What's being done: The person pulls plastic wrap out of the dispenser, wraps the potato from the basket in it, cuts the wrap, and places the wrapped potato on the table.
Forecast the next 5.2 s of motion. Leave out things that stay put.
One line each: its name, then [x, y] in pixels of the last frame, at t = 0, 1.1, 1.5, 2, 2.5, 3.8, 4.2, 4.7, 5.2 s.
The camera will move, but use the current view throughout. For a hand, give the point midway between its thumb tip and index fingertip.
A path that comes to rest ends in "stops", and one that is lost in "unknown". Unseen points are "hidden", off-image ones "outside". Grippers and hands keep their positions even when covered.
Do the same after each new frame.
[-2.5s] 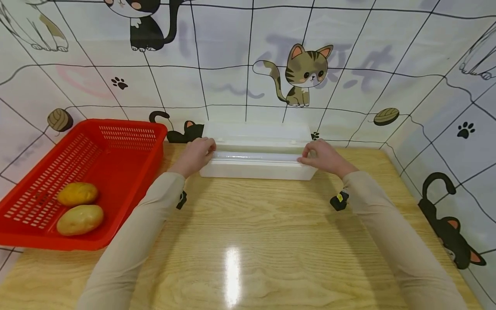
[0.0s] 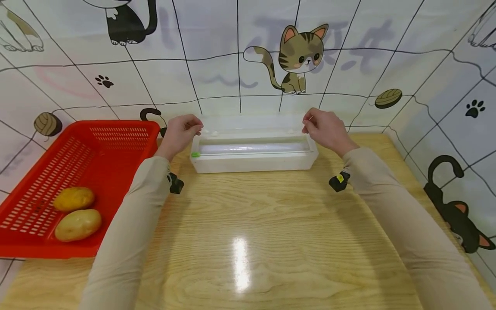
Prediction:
clear plastic wrap sheet: [254, 138] [251, 130] [251, 127] [251, 124] [251, 121] [250, 110] [250, 108] [250, 105] [251, 103]
left hand: [204, 127] [199, 114] [198, 108] [196, 102] [194, 95] [190, 74] [188, 67] [186, 58] [186, 50]
right hand: [308, 123] [307, 109] [308, 104] [310, 99] [312, 94] [316, 69] [318, 62] [322, 55] [328, 47]

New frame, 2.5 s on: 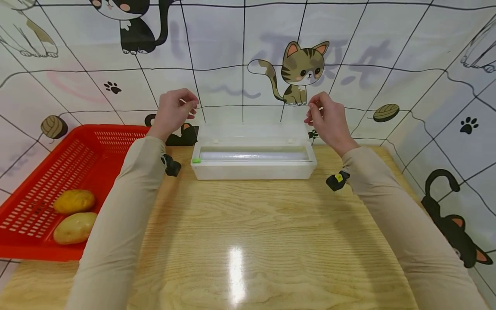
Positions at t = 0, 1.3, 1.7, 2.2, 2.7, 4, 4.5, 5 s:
clear plastic wrap sheet: [253, 129] [253, 119] [253, 117] [253, 114] [254, 112] [254, 103] [253, 100] [255, 106]
left hand: [200, 103] [196, 82] [195, 76] [194, 68] [194, 60] [184, 40] [180, 34] [178, 42]
right hand: [313, 105] [318, 82] [320, 75] [323, 69] [329, 62] [334, 38] [338, 31] [349, 46]

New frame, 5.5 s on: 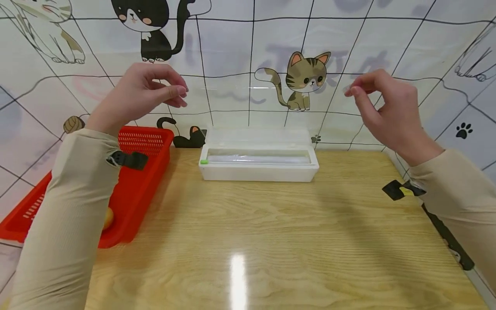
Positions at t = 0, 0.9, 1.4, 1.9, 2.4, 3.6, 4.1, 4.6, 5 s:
clear plastic wrap sheet: [260, 122] [260, 168] [260, 204] [259, 211] [258, 216] stops
left hand: [187, 88] [185, 167] [198, 232] [200, 253] [203, 265] [195, 274] [191, 283] [183, 277] [188, 252]
right hand: [358, 86] [357, 163] [332, 228] [320, 256] [318, 264] [316, 270] [316, 270] [316, 271] [317, 263]

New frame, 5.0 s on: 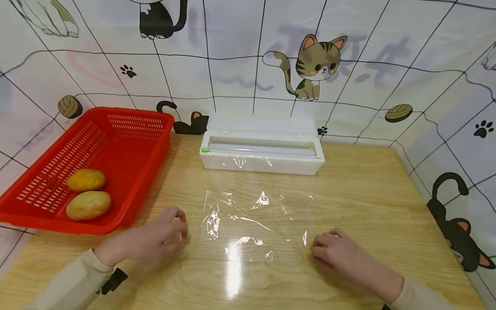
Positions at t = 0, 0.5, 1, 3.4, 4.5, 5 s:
darker golden potato: [86, 180] [86, 180] [86, 180] [98, 174] [157, 152] [189, 165]
left hand: [187, 244] [175, 209] [154, 180] [113, 169] [172, 155] [203, 168]
right hand: [319, 260] [318, 252] [316, 250] stops

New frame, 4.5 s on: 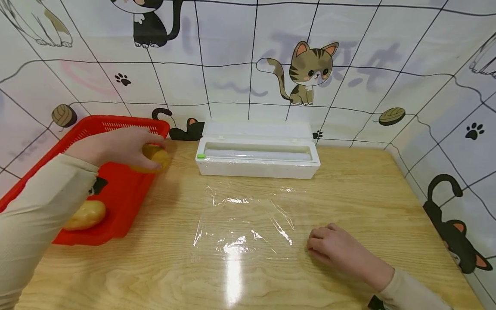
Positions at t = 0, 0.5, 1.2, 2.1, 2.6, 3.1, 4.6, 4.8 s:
darker golden potato: [150, 159] [183, 172] [222, 196] [258, 214] stops
left hand: [166, 161] [198, 174] [234, 198] [273, 214] [274, 217] [273, 218] [229, 225] [222, 237]
right hand: [313, 252] [311, 252] [309, 253] [308, 252] [307, 252] [306, 251] [307, 244] [309, 238]

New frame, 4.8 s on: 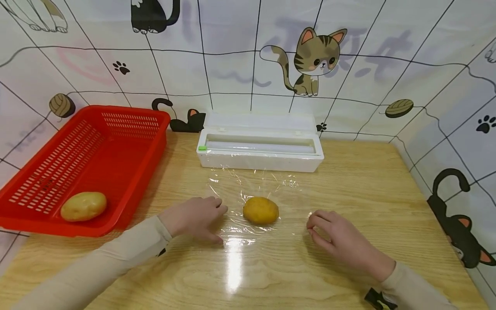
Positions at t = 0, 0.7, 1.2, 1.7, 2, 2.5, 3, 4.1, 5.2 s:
clear plastic wrap sheet: [257, 201] [259, 198] [260, 193] stops
left hand: [224, 231] [209, 235] [204, 223] [205, 217] [208, 212] [212, 204] [218, 201] [222, 204] [217, 203]
right hand: [312, 233] [318, 210] [316, 206] [313, 204] [313, 203] [312, 200] [304, 207] [304, 213] [299, 217]

